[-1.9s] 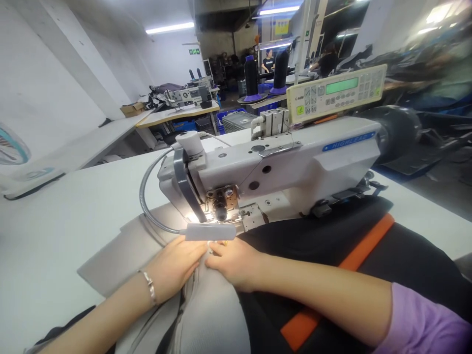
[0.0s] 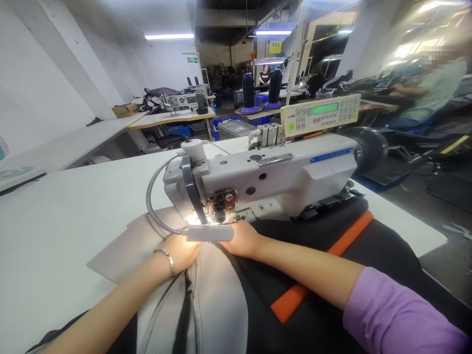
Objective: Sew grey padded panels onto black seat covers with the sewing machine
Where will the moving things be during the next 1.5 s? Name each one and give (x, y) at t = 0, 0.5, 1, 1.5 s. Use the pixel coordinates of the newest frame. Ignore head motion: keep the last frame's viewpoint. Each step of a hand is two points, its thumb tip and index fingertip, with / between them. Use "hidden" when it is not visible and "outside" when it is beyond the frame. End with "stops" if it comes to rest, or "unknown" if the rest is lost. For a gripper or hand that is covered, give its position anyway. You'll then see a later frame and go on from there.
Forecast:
black seat cover with orange stripe: (321, 265) (321, 270) (322, 275) (331, 304)
grey padded panel: (188, 290) (187, 296) (186, 306) (181, 306)
right hand: (219, 239)/(223, 240) (216, 246)/(220, 240) outside outside

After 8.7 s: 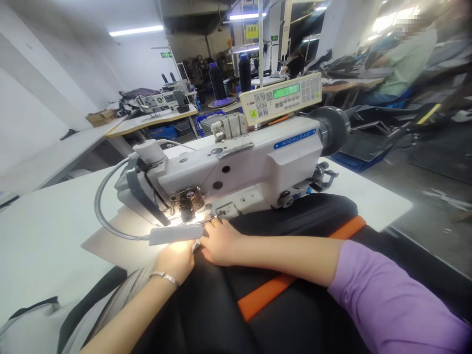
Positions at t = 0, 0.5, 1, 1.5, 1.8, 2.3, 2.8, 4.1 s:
black seat cover with orange stripe: (277, 285) (273, 289) (254, 315) (245, 327) (250, 303) (246, 300) (241, 307) outside
grey padded panel: (125, 280) (135, 272) (108, 288) (73, 309) (100, 308) (109, 296) (109, 292) outside
right hand: (201, 251)/(204, 241) (202, 254)/(203, 242) (208, 256)/(207, 242) (203, 255)/(202, 245) (205, 248)/(202, 245) (204, 247)/(206, 245) (201, 248)/(202, 242) outside/(278, 301)

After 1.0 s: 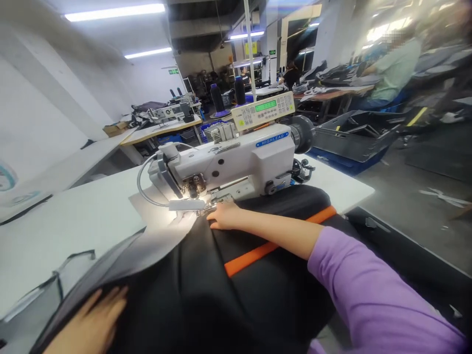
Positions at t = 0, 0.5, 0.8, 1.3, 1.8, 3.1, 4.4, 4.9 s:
black seat cover with orange stripe: (243, 270) (236, 277) (241, 263) (238, 261) (234, 266) (227, 312) (163, 284) (173, 275)
grey padded panel: (139, 244) (119, 253) (134, 257) (139, 252) (138, 250) (151, 298) (122, 233) (121, 236)
right hand: (209, 228)/(208, 220) (206, 228)/(205, 222) (207, 224)/(205, 223) (206, 223)/(208, 223) (204, 224)/(205, 222) (280, 310)/(259, 254) (197, 226)/(199, 228) (204, 235)/(204, 234)

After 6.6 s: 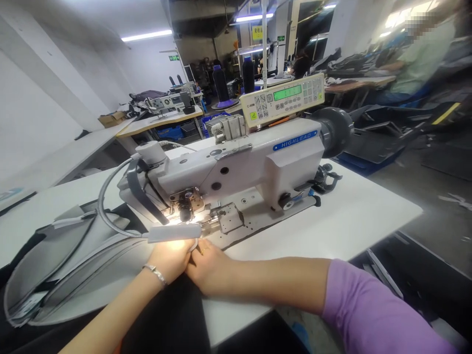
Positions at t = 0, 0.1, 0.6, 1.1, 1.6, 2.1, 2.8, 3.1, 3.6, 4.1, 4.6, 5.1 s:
black seat cover with orange stripe: (159, 325) (160, 328) (162, 321) (150, 336) (83, 344) (90, 333) (138, 347) (163, 336) (163, 333) outside (98, 292) (75, 279)
grey padded panel: (92, 275) (88, 279) (95, 267) (88, 264) (136, 272) (143, 269) (145, 265) (147, 256) (143, 259) (143, 258) (138, 301) (151, 299)
left hand: (189, 249)/(191, 250) (189, 250)/(192, 251) (186, 245)/(192, 242) (167, 239)/(175, 234) (164, 316)/(192, 295) (168, 302)/(193, 287) (173, 281)/(195, 261) (177, 270)/(196, 255) (180, 261)/(196, 243) (98, 298)/(92, 290) outside (171, 352)/(184, 337)
right hand: (193, 276)/(188, 266) (192, 282)/(190, 270) (187, 275)/(184, 264) (189, 297)/(184, 281) (189, 324)/(191, 326) (190, 315)/(191, 317) (192, 299)/(195, 303) (196, 282)/(196, 286) (194, 268)/(192, 269) (190, 277)/(183, 276) (183, 277)/(179, 271) outside/(185, 326)

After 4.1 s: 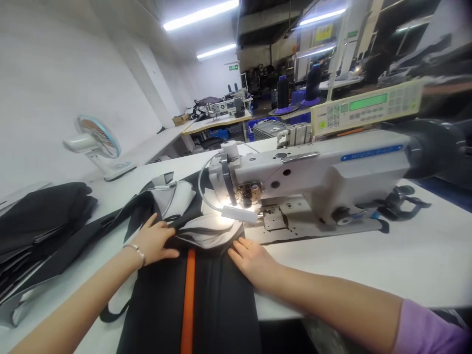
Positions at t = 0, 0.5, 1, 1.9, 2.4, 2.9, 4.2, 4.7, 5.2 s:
black seat cover with orange stripe: (190, 300) (184, 243) (175, 229) (180, 218) (184, 212) (188, 201) (187, 233) (186, 230) (187, 222)
grey padded panel: (206, 231) (204, 260) (212, 263) (213, 253) (215, 244) (214, 238) (206, 220) (204, 212) (199, 203)
left hand: (179, 248)/(175, 242) (185, 318)/(204, 310) (222, 310)/(230, 305) (247, 299)/(247, 287) (237, 279)/(241, 286) (234, 262)/(241, 267) (235, 244)/(240, 249) (235, 233)/(240, 236) (235, 226)/(235, 230)
right hand: (239, 259)/(233, 256) (235, 256)/(231, 250) (235, 317)/(236, 294) (230, 336)/(224, 318) (230, 309)/(225, 301) (230, 290)/(231, 292) unknown

